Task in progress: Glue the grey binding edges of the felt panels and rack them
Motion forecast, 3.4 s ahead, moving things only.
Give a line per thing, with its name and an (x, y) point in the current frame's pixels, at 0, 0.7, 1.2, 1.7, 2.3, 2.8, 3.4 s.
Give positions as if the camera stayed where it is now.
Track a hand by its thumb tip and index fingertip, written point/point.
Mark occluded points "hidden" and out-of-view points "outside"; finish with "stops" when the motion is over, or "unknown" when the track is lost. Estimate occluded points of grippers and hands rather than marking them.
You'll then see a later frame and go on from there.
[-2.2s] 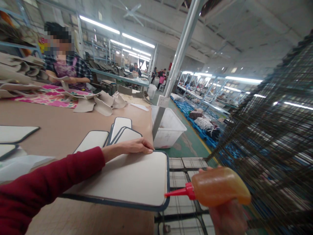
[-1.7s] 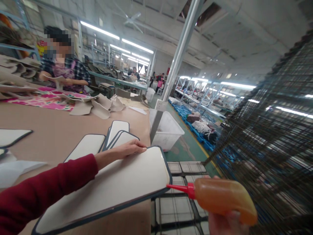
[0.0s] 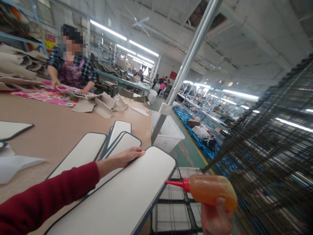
amber glue bottle with red nozzle: (210, 191) (209, 193) (210, 196) (214, 203) (218, 208) (219, 212) (217, 213)
white felt panel with grey binding: (124, 196) (123, 196) (125, 197) (130, 192) (137, 189) (142, 184) (144, 179)
left hand: (148, 153)/(143, 155) (149, 155)/(144, 156) (149, 153)/(145, 154) (154, 151)/(150, 152) (156, 147)/(153, 148) (156, 143)/(156, 145) (152, 141)/(155, 142)
right hand: (218, 193)/(222, 184) (219, 196)/(221, 185) (220, 202)/(220, 188) (226, 211)/(223, 191) (230, 221)/(224, 194) (235, 228)/(222, 195) (233, 229)/(220, 194)

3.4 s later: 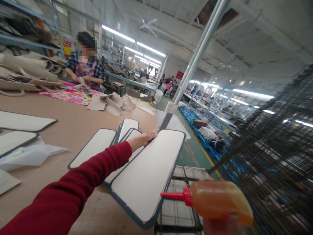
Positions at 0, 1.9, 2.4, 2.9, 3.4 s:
amber glue bottle with red nozzle: (218, 200) hidden (225, 177) (230, 159) (221, 166)
white felt panel with grey binding: (151, 170) (151, 148) (148, 158) (146, 162) (146, 165)
left hand: (159, 136)/(161, 137) (142, 123)/(143, 125) (150, 127)/(146, 129) (158, 132)/(154, 135) (160, 133)/(156, 135)

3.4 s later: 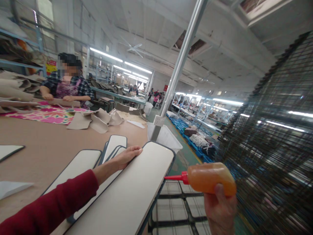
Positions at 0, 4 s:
amber glue bottle with red nozzle: (209, 179) (156, 199)
white felt panel with grey binding: (131, 191) (90, 185)
left hand: (146, 150)/(142, 153) (111, 171)/(115, 168)
right hand: (216, 181)/(217, 171) (172, 199)/(164, 188)

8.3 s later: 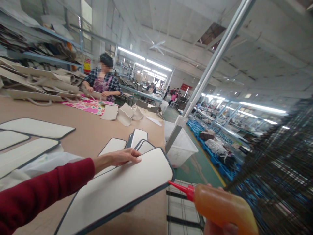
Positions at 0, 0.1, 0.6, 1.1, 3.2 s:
amber glue bottle with red nozzle: (222, 208) (221, 206) (211, 198) (203, 195) (194, 194)
white felt panel with grey binding: (122, 187) (122, 186) (121, 184) (120, 186) (130, 181)
left hand: (141, 163)/(145, 164) (141, 163)/(145, 165) (139, 161)/(143, 163) (140, 160)/(140, 163) (146, 150)/(143, 154)
right hand: (224, 215)/(225, 197) (221, 213)/(223, 195) (213, 204)/(219, 190) (205, 200)/(212, 186) (186, 185)/(191, 173)

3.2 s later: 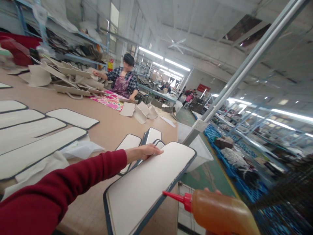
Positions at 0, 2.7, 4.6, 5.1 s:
amber glue bottle with red nozzle: (221, 213) (203, 220) hidden (225, 227)
white felt panel with grey binding: (149, 181) (150, 156) hidden (153, 157)
left hand: (166, 153)/(161, 156) (150, 137)/(148, 139) unknown
right hand: (211, 200)/(216, 188) (216, 231)/(218, 207) unknown

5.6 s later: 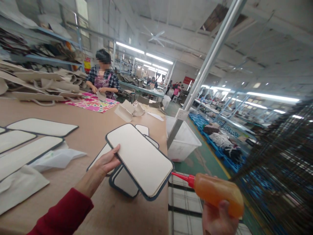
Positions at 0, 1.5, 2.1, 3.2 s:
amber glue bottle with red nozzle: (216, 192) (190, 158) (188, 157) (211, 201)
white felt panel with grey binding: hidden (150, 173) (147, 173) (143, 194)
right hand: (223, 196)/(227, 183) (195, 160)/(204, 151) (190, 159)/(203, 151) (218, 212)/(232, 201)

